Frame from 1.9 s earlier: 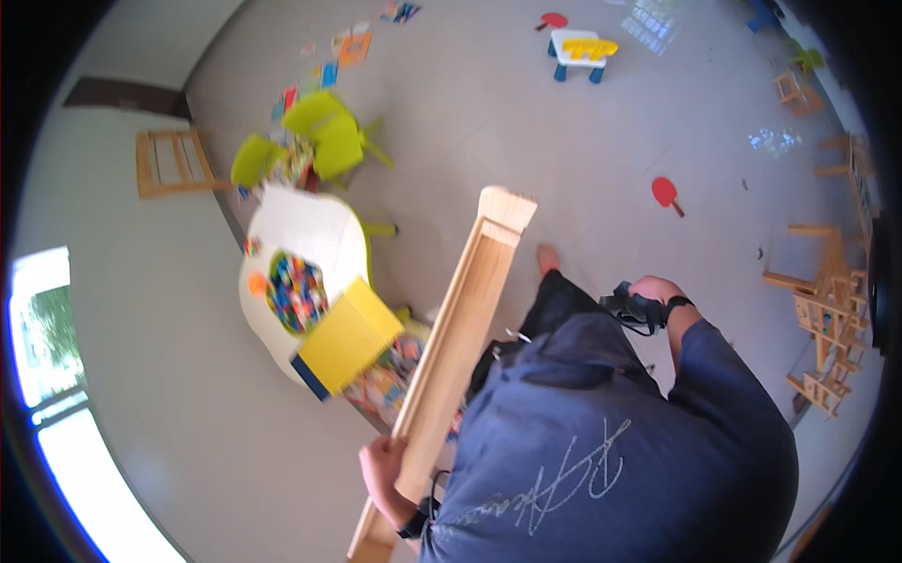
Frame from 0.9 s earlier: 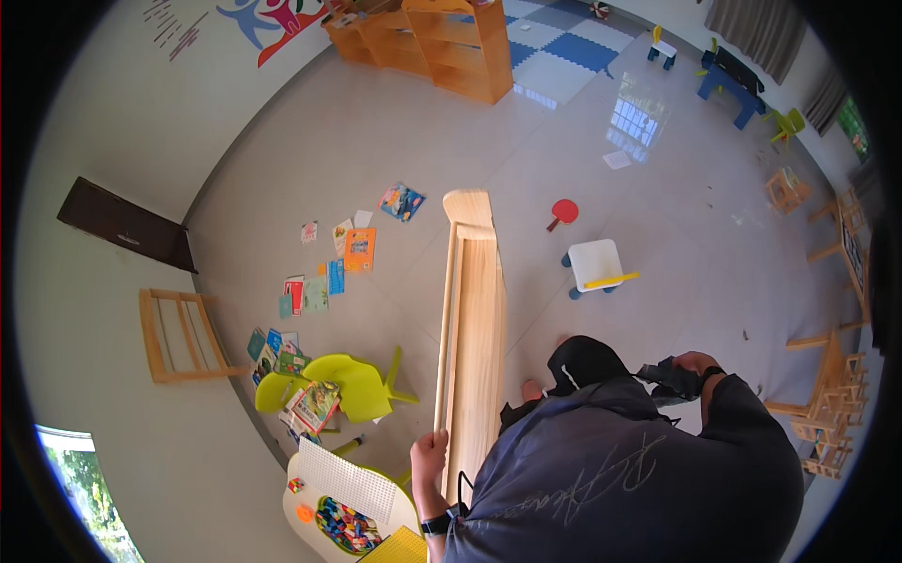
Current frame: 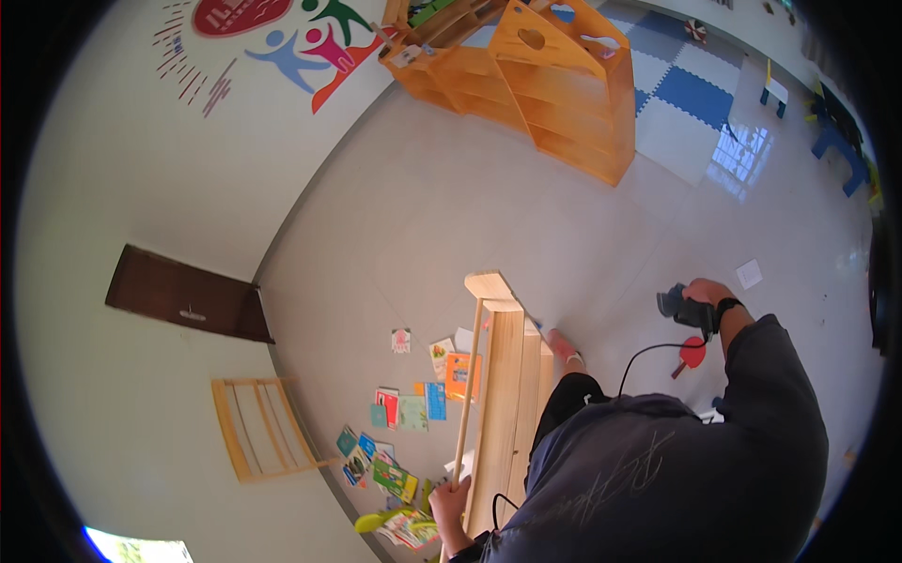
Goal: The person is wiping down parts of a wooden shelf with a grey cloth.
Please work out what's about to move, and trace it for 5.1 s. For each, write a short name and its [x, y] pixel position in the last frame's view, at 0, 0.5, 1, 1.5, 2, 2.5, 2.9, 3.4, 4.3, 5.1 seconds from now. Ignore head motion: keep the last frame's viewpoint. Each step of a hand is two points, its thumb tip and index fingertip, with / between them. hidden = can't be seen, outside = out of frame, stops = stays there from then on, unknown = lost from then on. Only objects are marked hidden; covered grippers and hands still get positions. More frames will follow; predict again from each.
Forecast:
light wooden shelf with rails: [505, 429] [422, 298] [353, 172] [354, 88] [398, 46] [418, 13] [414, 3] [407, 3] [427, 18] [439, 18]
grey cloth: [679, 304] [652, 304] [522, 197] [479, 185] [460, 188] [437, 163] [429, 164] [421, 165] [427, 156] [393, 175]
left hand: [468, 476]/[457, 489] [378, 319]/[371, 330] [290, 190]/[285, 195] [295, 77]/[291, 67] [325, 13]/[320, 8] outside outside outside outside outside
right hand: [685, 295]/[689, 296] [653, 288]/[658, 294] [523, 190]/[534, 196] [483, 180]/[484, 189] [470, 179]/[472, 190] [443, 160]/[445, 167] [407, 161]/[407, 169] [423, 163]/[425, 167] [434, 153]/[435, 160] [398, 173]/[403, 178]

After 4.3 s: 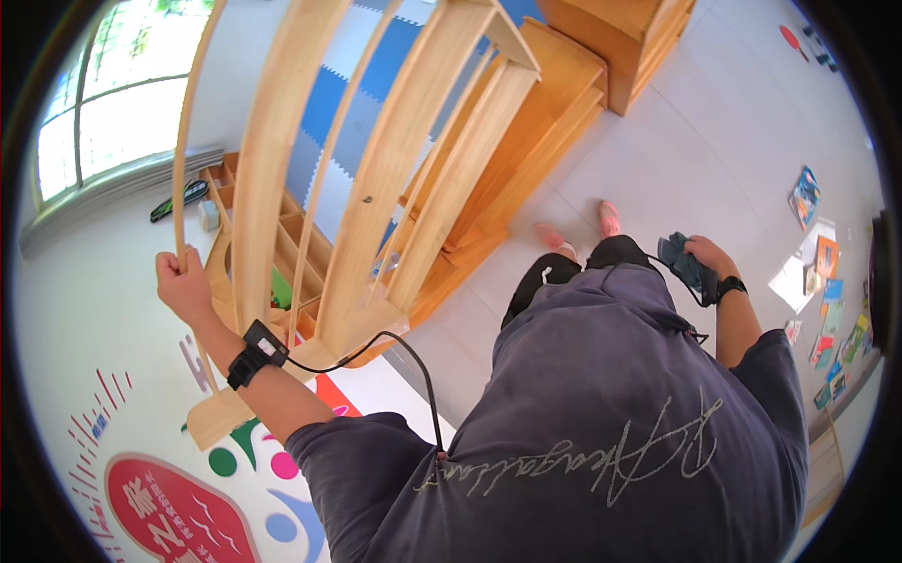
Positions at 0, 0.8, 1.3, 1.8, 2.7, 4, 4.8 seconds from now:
light wooden shelf with rails: [359, 204] [355, 189] [355, 179] [361, 193] [322, 238] [357, 218] [316, 39]
grey cloth: [682, 260] [663, 332] [649, 324] [669, 310] [207, 170] [229, 59] [190, 61]
left hand: [186, 242]/[177, 268] [181, 195]/[176, 204] [180, 198]/[176, 211] [203, 197]/[196, 203] [216, 268]/[186, 279] [429, 297]/[434, 291] [529, 337]/[533, 332]
right hand: [687, 245]/[687, 247] [669, 320]/[670, 315] [656, 312]/[655, 309] [672, 297]/[674, 297] [185, 175]/[178, 160] [144, 109]/[154, 88] [110, 212]/[107, 180]

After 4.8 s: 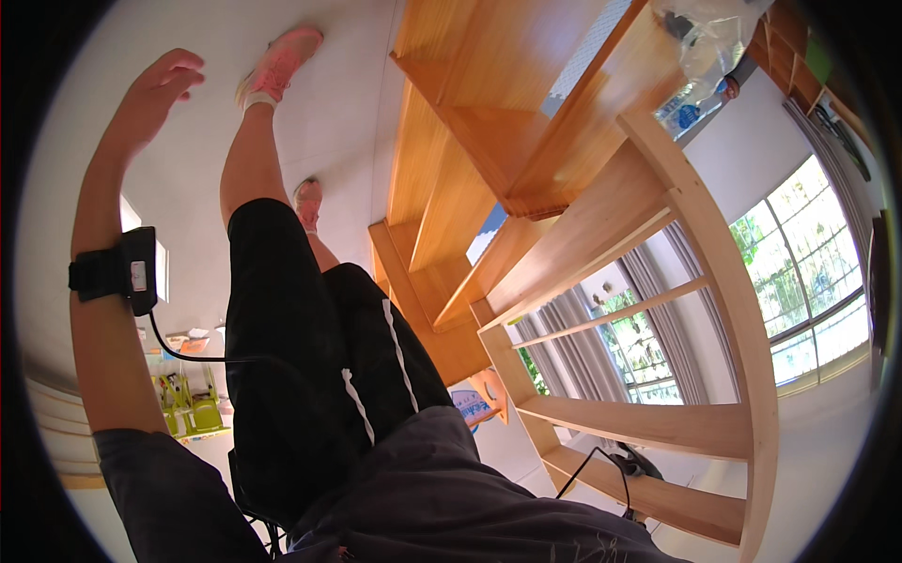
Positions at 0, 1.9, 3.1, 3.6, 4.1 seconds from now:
light wooden shelf with rails: [627, 366] [623, 512] [645, 547] [636, 516] [617, 445]
grey cloth: [634, 462] [574, 426] [661, 508] [754, 520] [714, 519]
right hand: [699, 489]/[696, 479] [549, 465]/[546, 460] [655, 510]/[669, 503] [756, 525]/[765, 513] [710, 518]/[722, 505]

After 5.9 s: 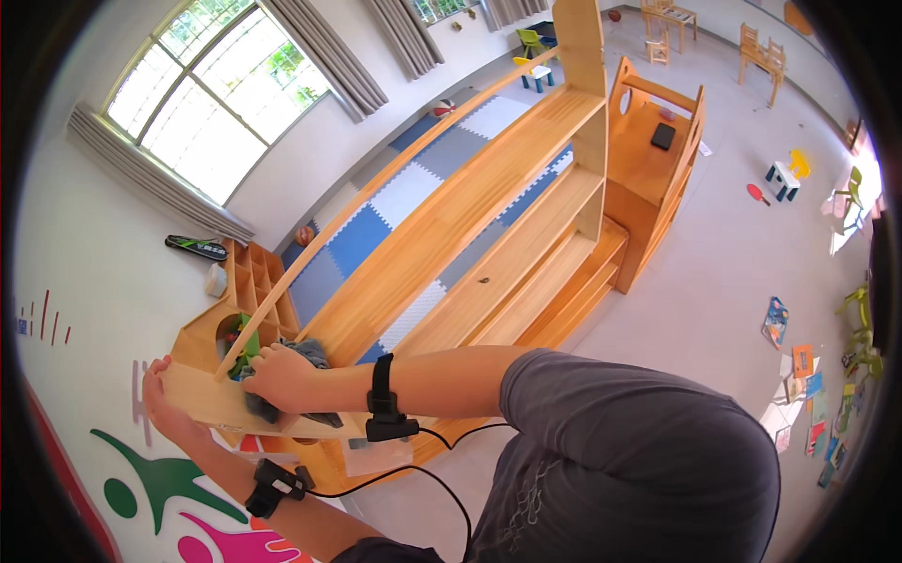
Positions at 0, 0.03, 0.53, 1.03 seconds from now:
grey cloth: [286, 380] [289, 375] [436, 190] [557, 54]
right hand: [275, 391]/[264, 383] [276, 388]/[264, 381] [453, 169]/[431, 161] [564, 38]/[567, 14]

